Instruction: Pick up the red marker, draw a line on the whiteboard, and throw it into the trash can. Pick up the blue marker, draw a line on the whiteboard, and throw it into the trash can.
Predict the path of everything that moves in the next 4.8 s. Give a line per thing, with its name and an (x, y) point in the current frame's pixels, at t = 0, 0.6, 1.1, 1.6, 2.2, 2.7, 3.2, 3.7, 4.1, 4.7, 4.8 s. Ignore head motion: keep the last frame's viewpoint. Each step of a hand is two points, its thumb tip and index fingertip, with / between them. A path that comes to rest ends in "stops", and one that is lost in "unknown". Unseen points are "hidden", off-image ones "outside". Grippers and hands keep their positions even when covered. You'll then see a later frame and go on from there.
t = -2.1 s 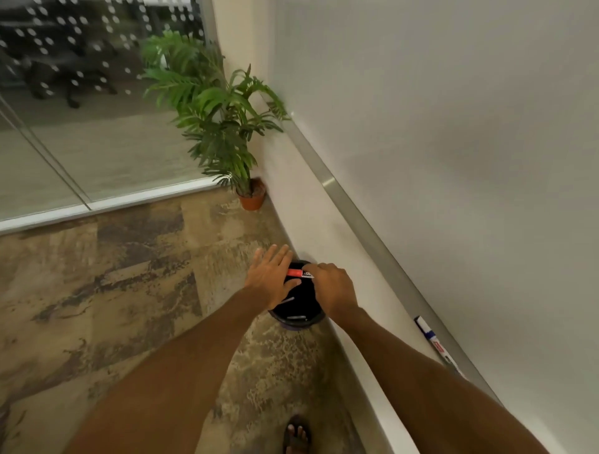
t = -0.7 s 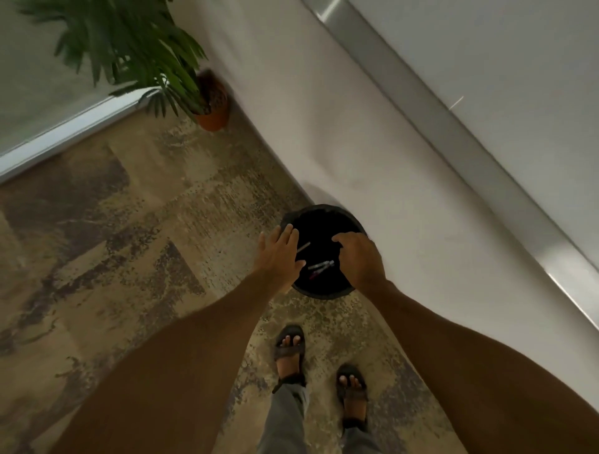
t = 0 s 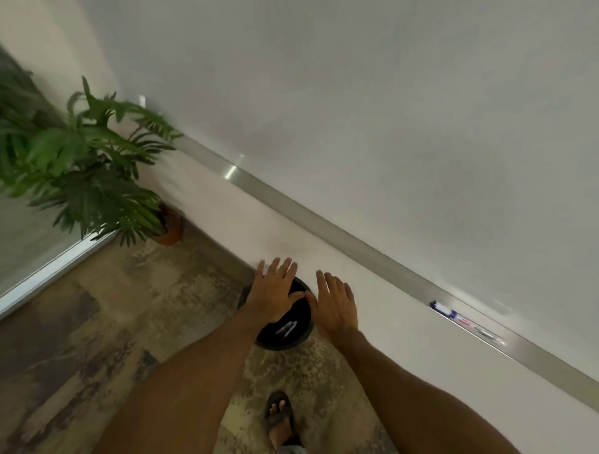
left hand: (308, 287)/(295, 261) (448, 344)/(436, 299) outside outside outside outside outside outside outside outside outside
right hand: (311, 290)/(323, 273) (464, 349)/(456, 337) outside outside outside outside outside outside outside outside outside

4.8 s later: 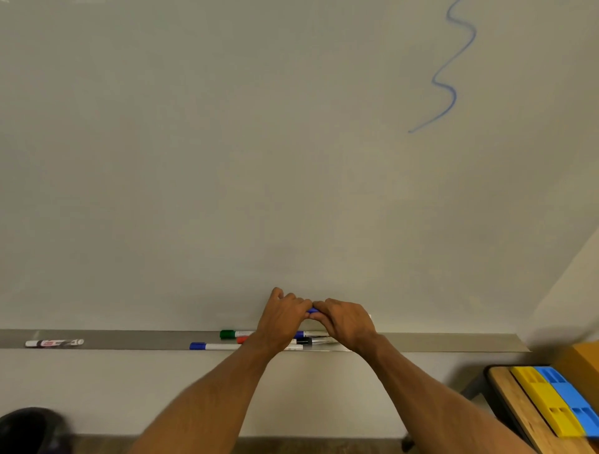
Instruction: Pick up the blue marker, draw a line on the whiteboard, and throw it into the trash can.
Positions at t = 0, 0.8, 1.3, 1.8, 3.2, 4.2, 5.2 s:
blue-capped white marker: (326, 313) (349, 206) (387, 59) (432, 48) (342, 180) (297, 301) (200, 326)
left hand: (312, 309)/(306, 304) (310, 227)/(309, 193) (338, 66)/(333, 26) (338, 60)/(332, 16) (305, 166)/(298, 135) (285, 305)/(281, 288) (176, 334)/(180, 330)
right hand: (310, 312)/(311, 304) (345, 203)/(350, 195) (391, 76)/(397, 37) (432, 19)/(437, 9) (350, 191)/(336, 169) (301, 301)/(288, 293) (192, 328)/(184, 324)

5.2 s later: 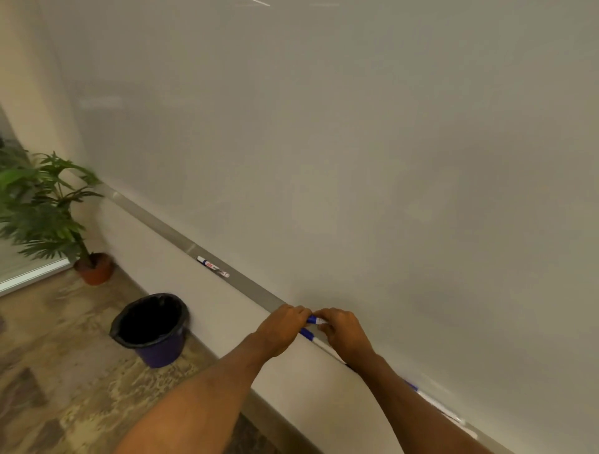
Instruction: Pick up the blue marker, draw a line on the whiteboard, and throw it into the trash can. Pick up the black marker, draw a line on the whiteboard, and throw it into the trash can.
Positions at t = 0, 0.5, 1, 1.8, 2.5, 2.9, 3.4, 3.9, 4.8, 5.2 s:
blue-capped white marker: (321, 321) (247, 277) (226, 270) (230, 275) stops
black-capped white marker: (441, 418) (441, 418) (441, 418) (441, 418) (441, 418) (441, 418) (441, 418) (451, 434) (506, 431) (517, 407)
left hand: (301, 317)/(304, 315) (223, 284)/(221, 262) (202, 289)/(202, 271) (274, 303)/(274, 286) (384, 386)/(381, 358) (419, 423)/(415, 391) (412, 419)/(407, 385) (419, 424)/(414, 388) (466, 409)/(468, 408) (475, 384)/(477, 372)
right hand: (317, 321)/(311, 312) (256, 284)/(249, 275) (230, 275)/(232, 267) (280, 308)/(292, 294) (391, 392)/(404, 375) (426, 422)/(436, 402) (426, 426)/(426, 399) (440, 424)/(443, 412) (490, 422)/(483, 410) (494, 394)/(488, 383)

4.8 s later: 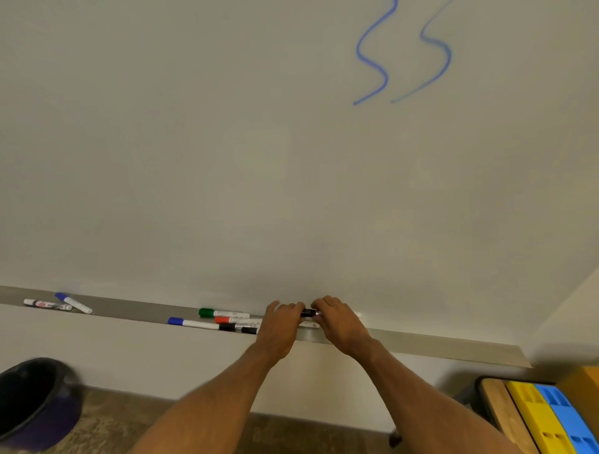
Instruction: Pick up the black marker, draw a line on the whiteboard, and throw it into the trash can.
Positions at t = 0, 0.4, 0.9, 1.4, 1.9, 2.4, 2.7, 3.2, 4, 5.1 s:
black-capped white marker: (328, 314) (324, 293) (333, 277) (326, 120) (330, 9) outside (359, 60) (337, 144) (245, 207) (168, 298)
left hand: (300, 313)/(304, 311) (297, 291)/(298, 282) (284, 283)/(283, 274) (279, 114)/(271, 76) outside outside outside outside (209, 216)/(211, 196) (152, 302)/(150, 303)
right hand: (314, 313)/(311, 307) (304, 291)/(303, 286) (297, 269)/(300, 249) (327, 127)/(327, 111) (321, 27)/outside outside (352, 47)/(357, 34) (330, 137)/(331, 133) (241, 221)/(234, 212) (172, 302)/(158, 296)

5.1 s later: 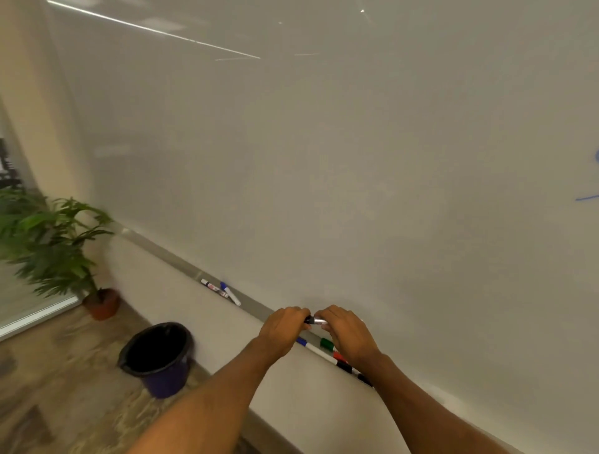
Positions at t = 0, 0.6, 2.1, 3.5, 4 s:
black-capped white marker: (323, 321) (239, 315) (110, 288) (135, 320) (134, 316)
left hand: (308, 320)/(304, 320) (223, 318)/(221, 315) (104, 294)/(91, 281) (120, 326)/(114, 318) (122, 311)/(116, 304)
right hand: (324, 326)/(314, 316) (237, 318)/(230, 316) (110, 290)/(110, 286) (143, 316)/(139, 316) (139, 306)/(142, 304)

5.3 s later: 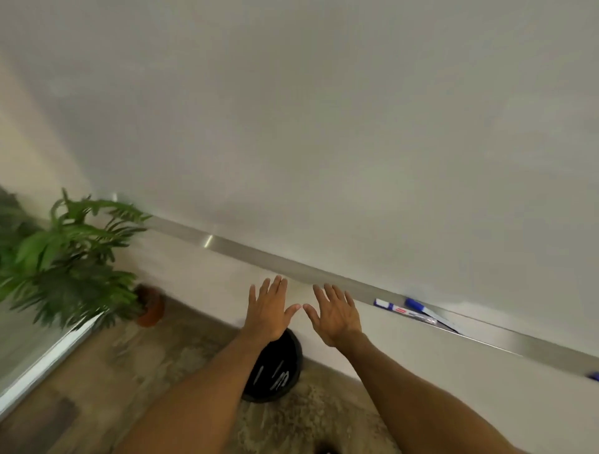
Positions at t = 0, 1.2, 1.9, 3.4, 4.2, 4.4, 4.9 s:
left hand: (301, 300)/(286, 275) outside outside outside outside outside outside
right hand: (310, 303)/(321, 284) outside outside outside outside outside outside

